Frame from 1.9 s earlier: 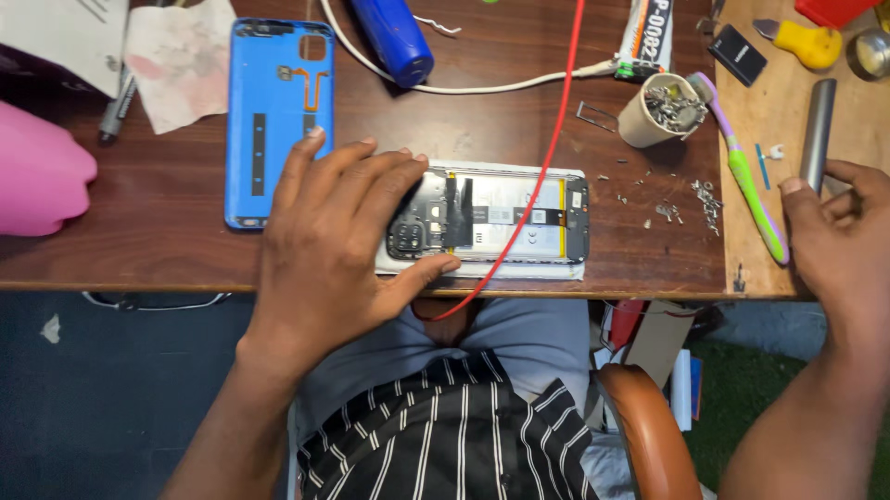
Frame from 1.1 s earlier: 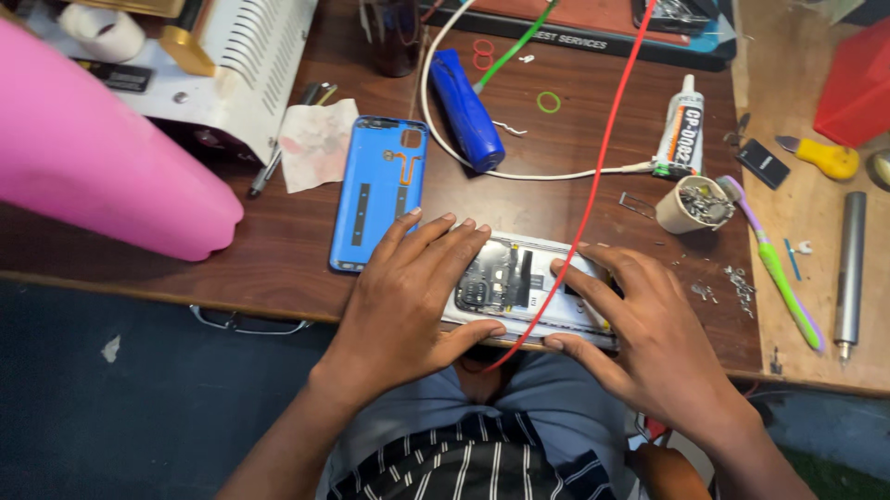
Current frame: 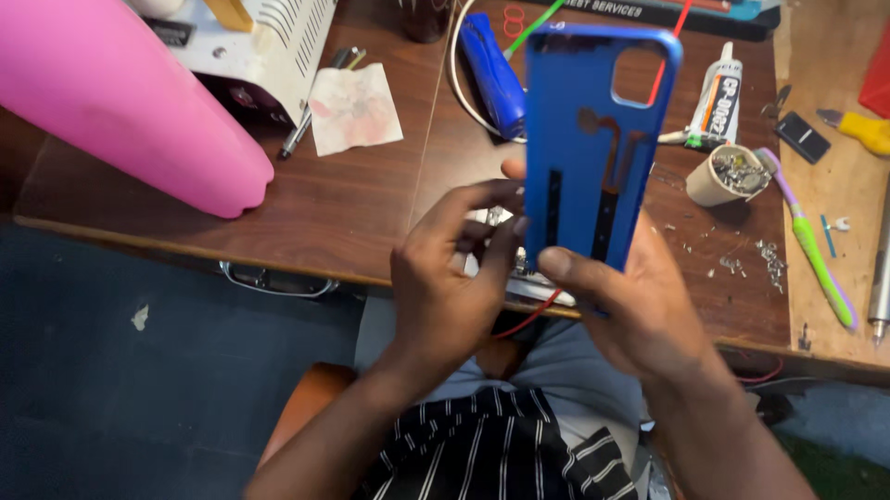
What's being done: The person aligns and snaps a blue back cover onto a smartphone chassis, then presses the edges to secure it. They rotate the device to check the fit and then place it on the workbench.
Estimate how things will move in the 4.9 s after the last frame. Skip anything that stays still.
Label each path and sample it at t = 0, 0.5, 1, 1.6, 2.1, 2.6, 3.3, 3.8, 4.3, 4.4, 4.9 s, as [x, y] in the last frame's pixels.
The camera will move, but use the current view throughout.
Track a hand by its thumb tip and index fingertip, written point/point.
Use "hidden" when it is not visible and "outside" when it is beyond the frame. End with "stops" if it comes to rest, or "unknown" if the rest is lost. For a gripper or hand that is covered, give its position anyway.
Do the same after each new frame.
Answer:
blue phone back cover: [587, 174] [575, 245] [577, 254] [579, 256] [589, 275] [595, 257] [584, 242] [585, 246] [586, 246] [585, 246] [583, 253]
red cable: [659, 78] [659, 78] [659, 78] [659, 78] [681, 196] [749, 271] [746, 234] stops
left hand: [518, 218]/[513, 182] [479, 271]/[478, 249] [528, 307]/[514, 275] [526, 291]/[525, 281] [516, 283]/[521, 263] [513, 271]/[532, 249] [526, 266]/[522, 241] [529, 270]/[535, 253] [534, 266]/[528, 249] [537, 266]/[533, 249] [526, 278]/[524, 268]
right hand: [555, 258]/[545, 168] [620, 299]/[584, 209] [606, 305]/[584, 220] [579, 330]/[593, 208] [644, 279]/[651, 194] [688, 242]/[705, 215] [606, 262]/[584, 229] [608, 270]/[587, 236] [609, 267]/[588, 235] [608, 269]/[588, 235] [602, 282]/[584, 239]

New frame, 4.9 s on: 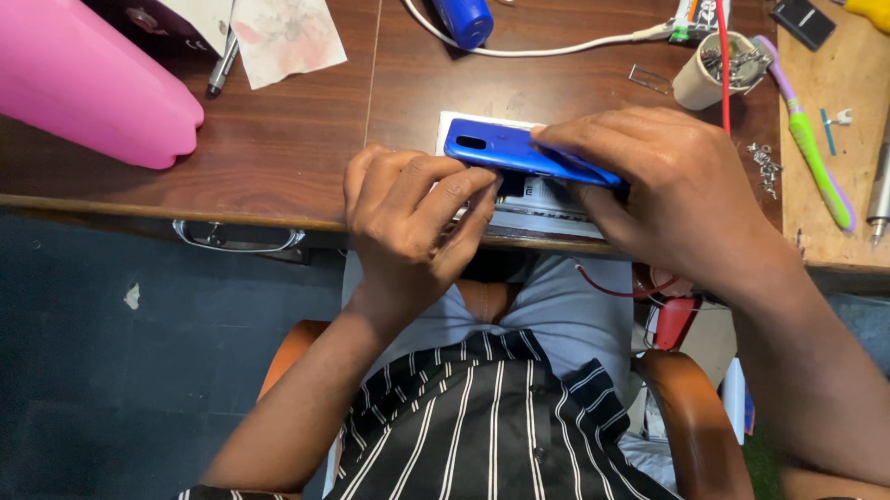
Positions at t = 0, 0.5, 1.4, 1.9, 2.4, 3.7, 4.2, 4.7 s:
left hand: [487, 190]/[481, 176] [477, 211]/[474, 198] [477, 211]/[474, 193] [485, 201]/[481, 189] [468, 206]/[480, 191] [456, 206]/[485, 182] [440, 196]/[491, 188] [435, 194]/[488, 187]
right hand: [571, 185]/[546, 136] [553, 197]/[539, 153] [521, 221]/[500, 190] [521, 219]/[505, 188] [531, 231]/[496, 187] [522, 218]/[507, 184] [547, 193]/[550, 103] [550, 196]/[550, 93]

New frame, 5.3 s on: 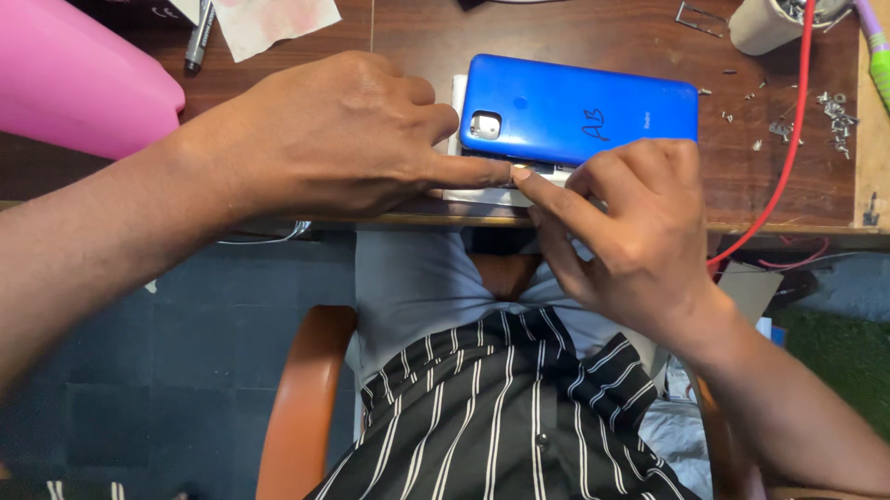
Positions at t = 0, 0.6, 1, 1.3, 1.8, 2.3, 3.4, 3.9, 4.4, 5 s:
left hand: [439, 170]/[516, 158] [467, 158]/[472, 119] [473, 155]/[462, 132] [472, 153]/[460, 138] [483, 197]/[485, 176] [471, 194]/[491, 165] [464, 191]/[495, 174] [458, 195]/[495, 179] [455, 194]/[496, 175] [452, 189]/[472, 174]
right hand: [546, 210]/[520, 174] [527, 206]/[510, 172] [499, 203]/[508, 169] [497, 211]/[507, 200] [510, 240]/[505, 174] [637, 188]/[630, 146] [589, 178]/[586, 89] [582, 178]/[588, 84] [581, 177]/[593, 84] [596, 174]/[585, 71]

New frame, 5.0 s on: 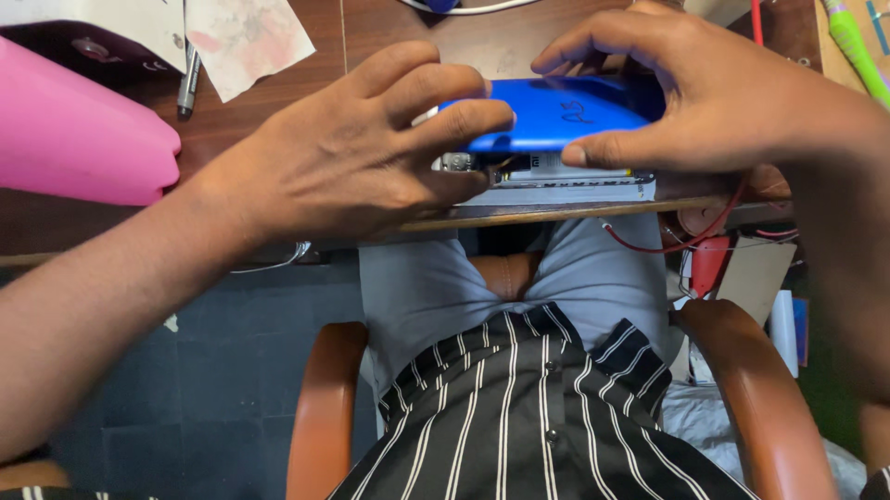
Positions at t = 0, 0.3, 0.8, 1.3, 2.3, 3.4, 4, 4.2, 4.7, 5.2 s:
blue phone back cover: [556, 115] [558, 128] [550, 118] [550, 118] [548, 127] [544, 128] [542, 136] stops
left hand: [441, 191]/[459, 175] [453, 203]/[469, 175] [450, 197]/[488, 169] [451, 187]/[470, 164] [458, 208]/[476, 182] [452, 204]/[423, 144] [440, 179]/[437, 143] [435, 173]/[436, 143] [439, 174]/[441, 117] [462, 202]/[445, 118]
right hand: [579, 161]/[557, 65] [579, 186]/[563, 103] [528, 194]/[501, 171] [569, 170]/[567, 100] [560, 195]/[553, 87] [560, 197]/[556, 85] [568, 185]/[556, 99] [570, 181]/[565, 89] [566, 175]/[563, 84] [558, 207]/[560, 88]

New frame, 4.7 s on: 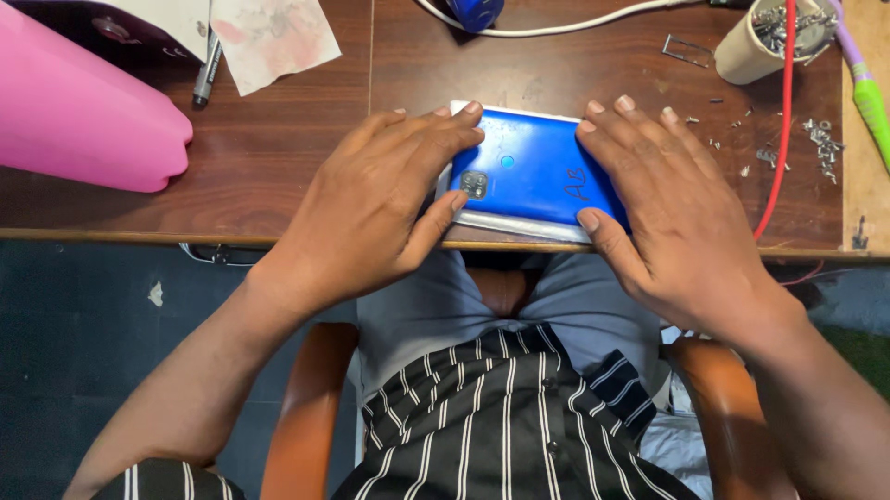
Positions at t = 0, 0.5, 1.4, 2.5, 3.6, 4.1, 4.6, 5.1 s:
blue phone back cover: [559, 169] [560, 171] [574, 200] [562, 177] [539, 161] [540, 142] [549, 140] [565, 138]
black smartphone chassis: hidden hidden [573, 217] [561, 187] [506, 171] [508, 144] stops
white rectangular packing sheet: [540, 229] [540, 229] [550, 244] hidden hidden hidden hidden hidden
left hand: [456, 200]/[465, 143] [477, 229]/[469, 145] [485, 220]/[513, 176] [485, 196]/[512, 160] [548, 176]/[494, 129] [553, 153]/[505, 108] [577, 170]/[503, 92] [593, 171]/[514, 98]
right hand: [582, 214]/[590, 124] [571, 244]/[587, 127] [643, 213]/[648, 171] [632, 187]/[634, 151] [564, 239]/[581, 211] [611, 279]/[590, 207] [591, 279]/[577, 226] [591, 262]/[584, 232]

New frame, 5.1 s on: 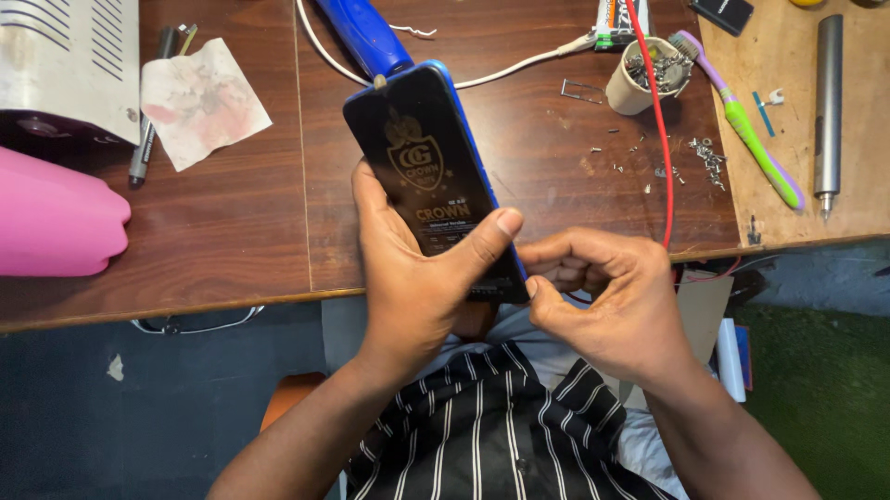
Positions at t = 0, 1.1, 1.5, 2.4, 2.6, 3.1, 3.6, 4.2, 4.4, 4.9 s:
blue phone back cover: [484, 181] [531, 226] [534, 229] [540, 246] [542, 250] [527, 270] [552, 277] [503, 252] [503, 255] [518, 237]
black smartphone chassis: [435, 187] [478, 235] [482, 237] [488, 247] [491, 251] [492, 267] [494, 262] [475, 300] [471, 297] [477, 276]
left hand: [506, 211]/[430, 154] [543, 270]/[475, 169] [542, 272]/[482, 171] [548, 290]/[496, 184] [551, 295]/[498, 185] [536, 301]/[514, 191] [525, 338]/[479, 190] [459, 349]/[512, 238] [455, 323]/[505, 242] [476, 288]/[503, 213]
right hand: [529, 286]/[519, 259] [534, 232]/[539, 131] [536, 230]/[540, 136] [552, 222]/[541, 175] [566, 229]/[547, 182] [568, 246]/[542, 182] [602, 210]/[567, 172] [589, 261]/[560, 241] [589, 269]/[566, 250] [588, 241]/[570, 233]

